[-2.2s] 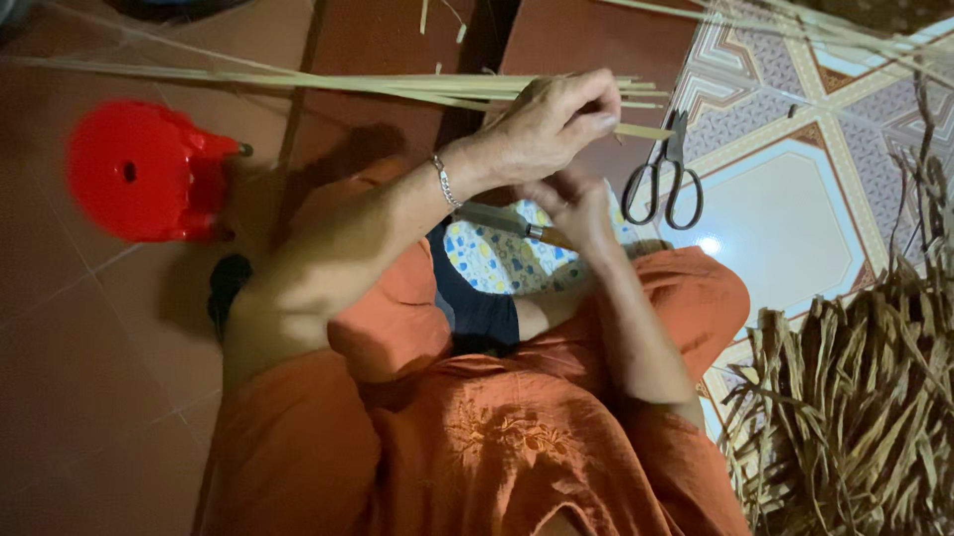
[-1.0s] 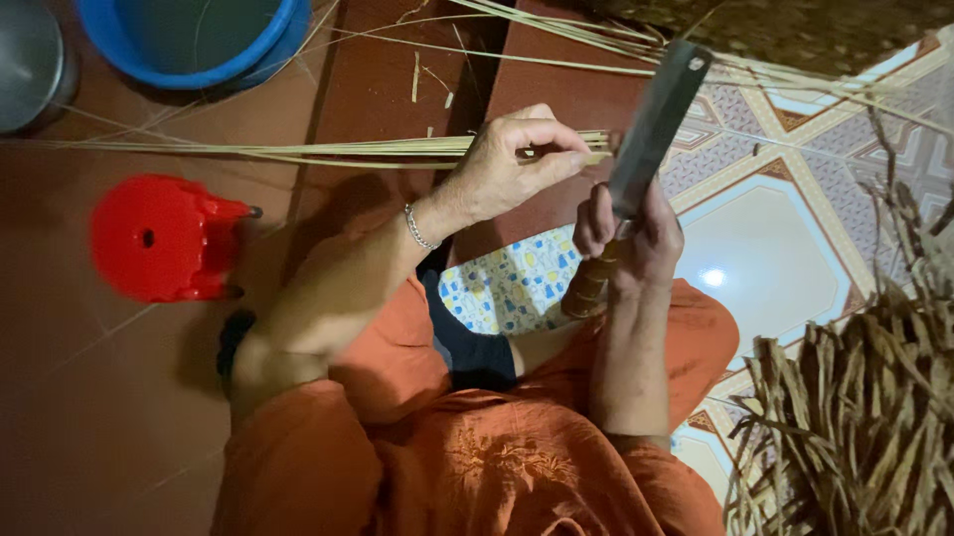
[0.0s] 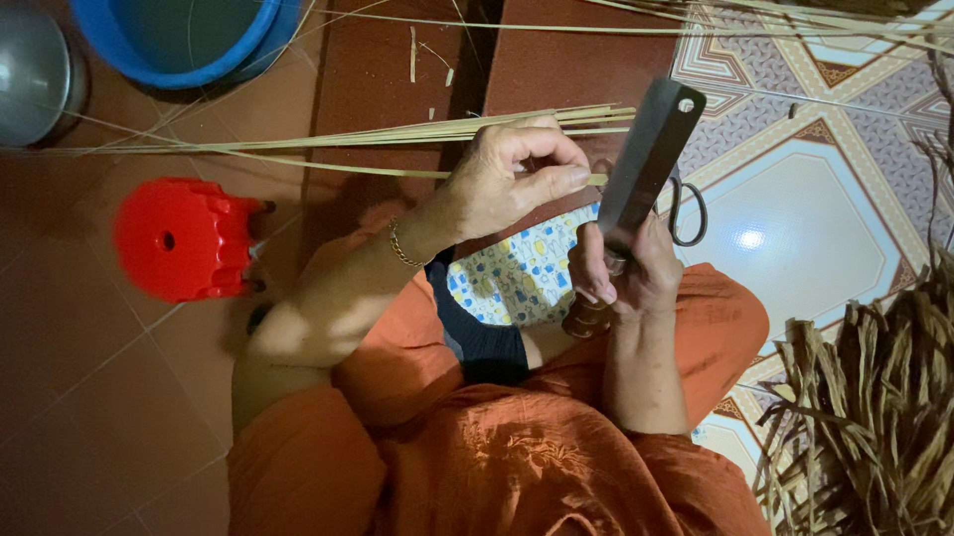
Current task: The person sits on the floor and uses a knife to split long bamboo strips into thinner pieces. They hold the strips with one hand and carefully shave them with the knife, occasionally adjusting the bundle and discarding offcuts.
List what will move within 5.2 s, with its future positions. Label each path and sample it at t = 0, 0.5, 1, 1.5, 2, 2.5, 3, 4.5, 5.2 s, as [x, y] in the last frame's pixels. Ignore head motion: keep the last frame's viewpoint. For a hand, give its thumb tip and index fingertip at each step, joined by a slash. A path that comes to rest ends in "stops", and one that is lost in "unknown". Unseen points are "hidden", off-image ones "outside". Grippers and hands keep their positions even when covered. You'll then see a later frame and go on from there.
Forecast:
broad knife with wooden handle: [635, 201] [631, 207] [629, 205] [632, 198] [631, 197] [710, 191] [586, 206] [672, 179] [595, 201]
long thin bamboo strip: [335, 167] [334, 168] [335, 173] [351, 162] [379, 156] [447, 150] [498, 177] [532, 151] [553, 171]
left hand: [581, 179]/[581, 176] [581, 187]/[580, 188] [584, 191]/[580, 193] [590, 193]/[589, 185] [575, 189]/[568, 191] [535, 162]/[526, 168] [566, 191]/[549, 196] [522, 151]/[507, 158] [571, 167]/[554, 172]
right hand: [660, 220]/[602, 169] [657, 231]/[595, 170] [650, 231]/[593, 199] [661, 217]/[612, 175] [653, 213]/[589, 174] [738, 206]/[675, 153] [612, 210]/[564, 195] [707, 185]/[651, 136] [626, 194]/[578, 177]

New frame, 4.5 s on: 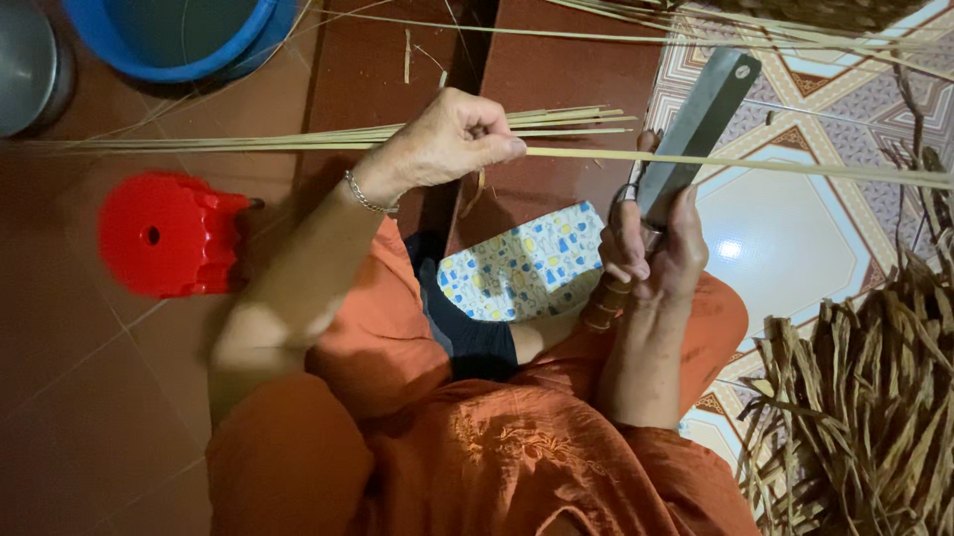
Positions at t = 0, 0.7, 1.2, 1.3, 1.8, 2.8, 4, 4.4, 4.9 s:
broad knife with wooden handle: [668, 182] [592, 201] [665, 182] [638, 190] [628, 193] [587, 196] [621, 182] [551, 197] [617, 168]
long thin bamboo strip: [529, 152] [550, 172] [550, 152] [551, 162] [557, 158] [574, 162] [564, 146] [576, 164] [536, 134]
left hand: [520, 151]/[504, 159] [568, 168]/[550, 173] [528, 157]/[511, 168] [538, 162]/[520, 173] [543, 154]/[519, 168] [549, 160]/[523, 171] [492, 146]/[475, 154] [526, 165]/[513, 153] [466, 139]/[454, 142]
right hand: [701, 188]/[647, 139] [623, 195]/[576, 178] [695, 180]/[640, 141] [663, 186]/[609, 160] [658, 184]/[607, 173] [613, 183]/[566, 163] [650, 167]/[597, 139] [571, 184]/[533, 172] [647, 160]/[591, 132]

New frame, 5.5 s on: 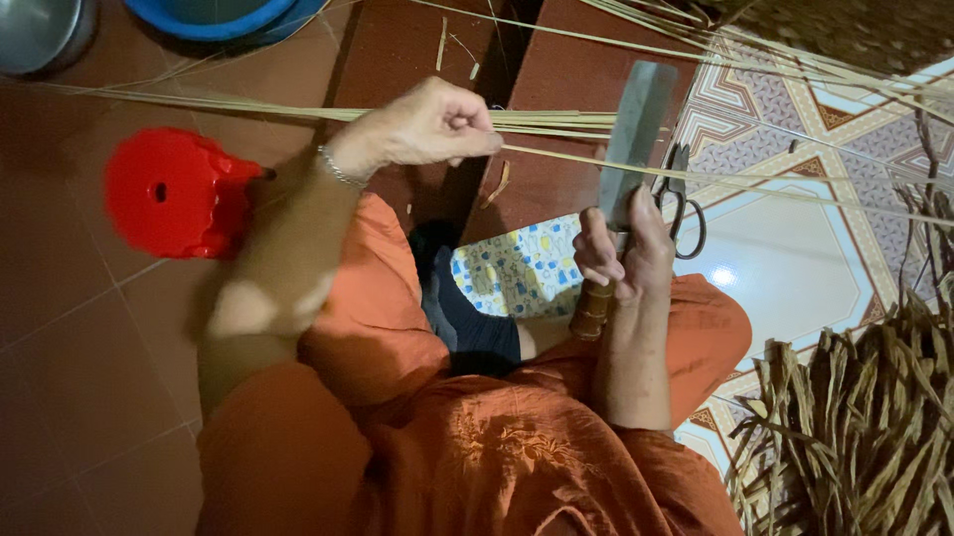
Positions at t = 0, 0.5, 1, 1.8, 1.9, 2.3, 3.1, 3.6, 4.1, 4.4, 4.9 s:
broad knife with wooden handle: [620, 194] [577, 197] [632, 191] [617, 192] [650, 190] [605, 201] [575, 204] [611, 190] [600, 192] [613, 186] [654, 193]
long thin bamboo strip: [566, 156] [604, 183] [595, 167] [617, 177] [610, 171] [643, 194] [643, 206] [633, 177] [631, 178] [603, 154] [633, 169]
left hand: [503, 151]/[493, 151] [536, 179]/[524, 182] [491, 148]/[484, 158] [516, 164]/[509, 169] [502, 156]/[494, 160] [521, 176]/[516, 181] [523, 181]/[514, 187] [507, 159]/[499, 170] [520, 169]/[509, 174] [504, 151]/[504, 148] [349, 145]/[342, 139]
right hand: [643, 189]/[591, 166] [600, 198]/[556, 179] [659, 194]/[614, 169] [647, 198]/[590, 168] [678, 200]/[617, 163] [625, 204]/[561, 173] [607, 203]/[552, 176] [644, 193]/[584, 163] [629, 184]/[575, 154] [643, 176]/[592, 148] [681, 180]/[645, 170]

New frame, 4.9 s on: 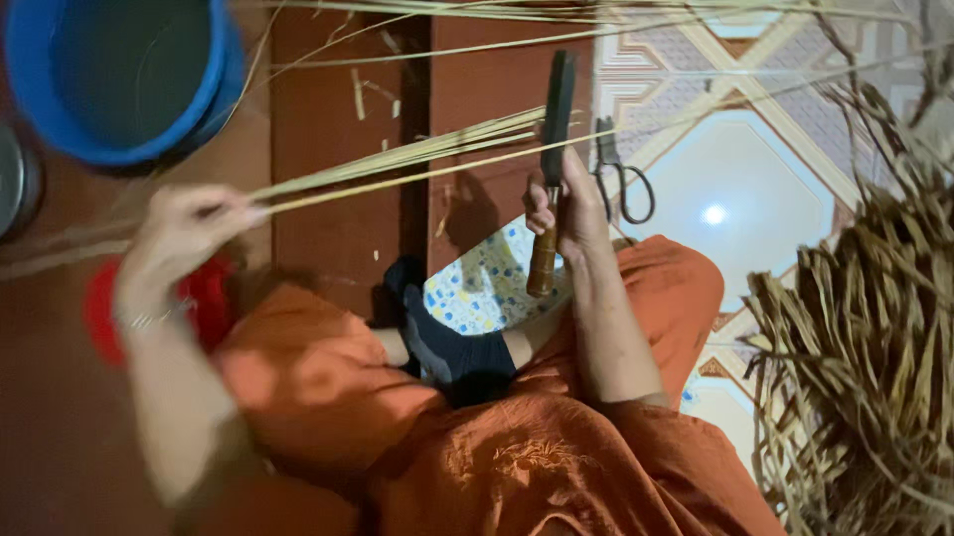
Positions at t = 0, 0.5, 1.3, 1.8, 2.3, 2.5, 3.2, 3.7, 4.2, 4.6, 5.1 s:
broad knife with wooden handle: [553, 168] [556, 166] [610, 154] [475, 212] [410, 213] [494, 186] [537, 191] [523, 213] [531, 224] [527, 222] [522, 225]
long thin bamboo strip: [537, 149] [529, 183] [279, 189] [385, 226] [488, 188] [368, 164] [284, 211] [253, 242] [231, 225] [222, 221] [229, 227]
left hand: [254, 220]/[248, 216] [198, 220]/[164, 188] [189, 209]/[168, 212] [468, 213]/[456, 215] [553, 184]/[558, 178] [476, 160]/[479, 155] [474, 192]/[474, 177] [476, 205]/[478, 198] [471, 210]/[471, 205] stops
right hand: [570, 148]/[539, 148] [564, 150]/[537, 130] [630, 152]/[597, 115] [485, 176]/[473, 158] [406, 179]/[398, 162] [503, 162]/[482, 144] [569, 202]/[519, 168] [555, 222]/[496, 194] [558, 222]/[493, 196] [558, 218]/[488, 198] [554, 224]/[497, 210]

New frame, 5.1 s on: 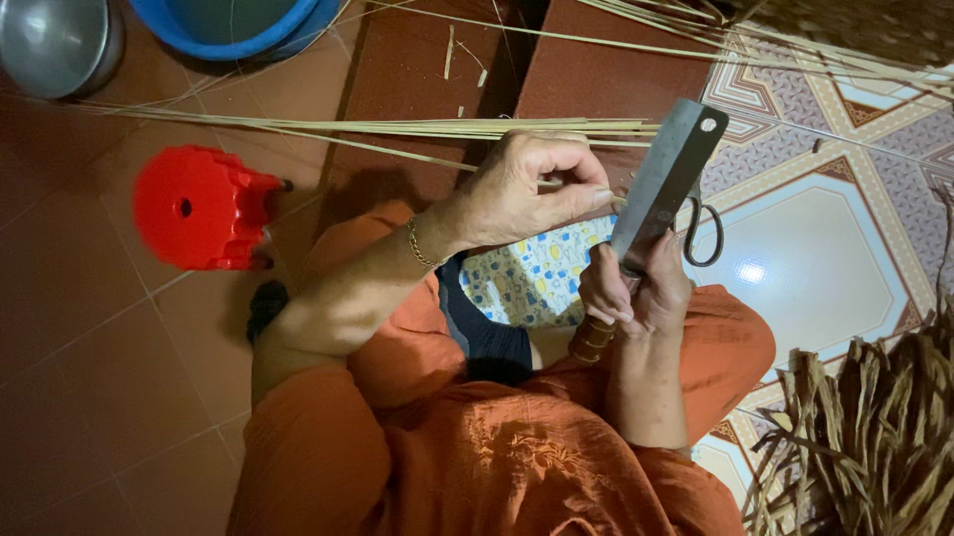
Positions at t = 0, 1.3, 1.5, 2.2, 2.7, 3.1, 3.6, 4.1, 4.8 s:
broad knife with wooden handle: [647, 226] [662, 217] [661, 217] [647, 214] [641, 216] [636, 210] [643, 214] [643, 211] [676, 209]
long thin bamboo strip: [365, 146] [379, 153] [379, 156] [377, 171] [376, 158] [378, 174] [385, 168] [390, 167] [410, 171]
right hand: [681, 234]/[625, 205] [696, 219]/[613, 188] [694, 218]/[616, 186] [678, 218]/[610, 185] [673, 213]/[607, 194] [669, 210]/[609, 188] [677, 205]/[609, 190] [672, 205]/[608, 195] [708, 206]/[617, 184]

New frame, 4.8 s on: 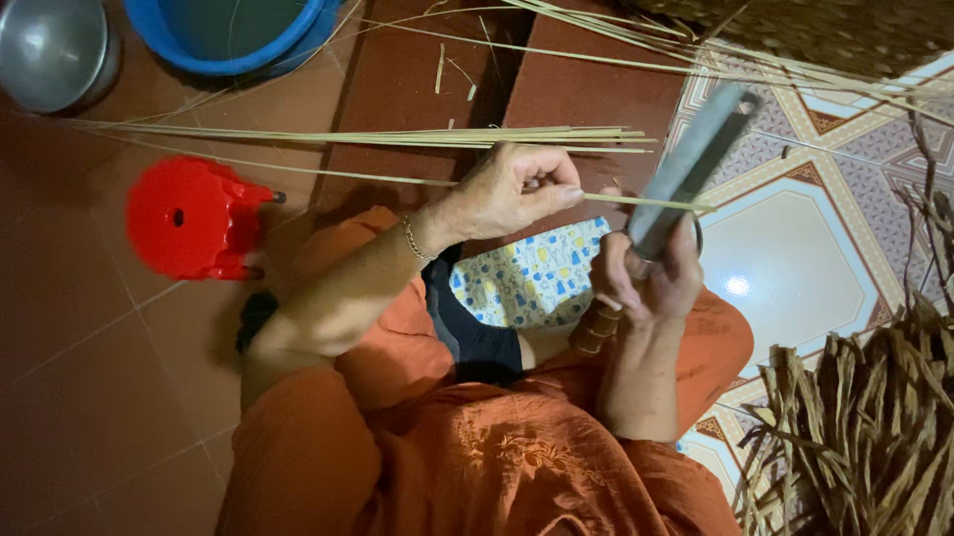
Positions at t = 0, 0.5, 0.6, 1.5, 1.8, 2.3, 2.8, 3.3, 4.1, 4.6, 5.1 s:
broad knife with wooden handle: [662, 214] [627, 213] [658, 210] [718, 200] [657, 208] [722, 208] [769, 222] [696, 229] [693, 233] [673, 226] [693, 224]
long thin bamboo strip: [402, 180] [412, 188] [435, 176] [532, 168] [575, 172] [656, 178] [678, 188] [694, 207] [720, 202] [673, 194] [697, 194]
left hand: [579, 194]/[573, 198] [586, 197]/[580, 199] [579, 192]/[572, 193] [610, 175]/[600, 181] [628, 184]/[619, 187] [653, 175]/[642, 181] [631, 183]/[624, 186] [654, 199]/[636, 200] [685, 207]/[694, 171] [688, 166]/[682, 158] [676, 180]/[667, 160]
right hand: [693, 211]/[605, 191] [666, 212]/[606, 194] [694, 208]/[626, 184] [767, 196]/[681, 156] [707, 193]/[631, 213] [775, 211]/[699, 177] [805, 229]/[739, 186] [741, 232]/[683, 196] [723, 229]/[681, 218] [707, 209]/[671, 208] [727, 214]/[681, 197]

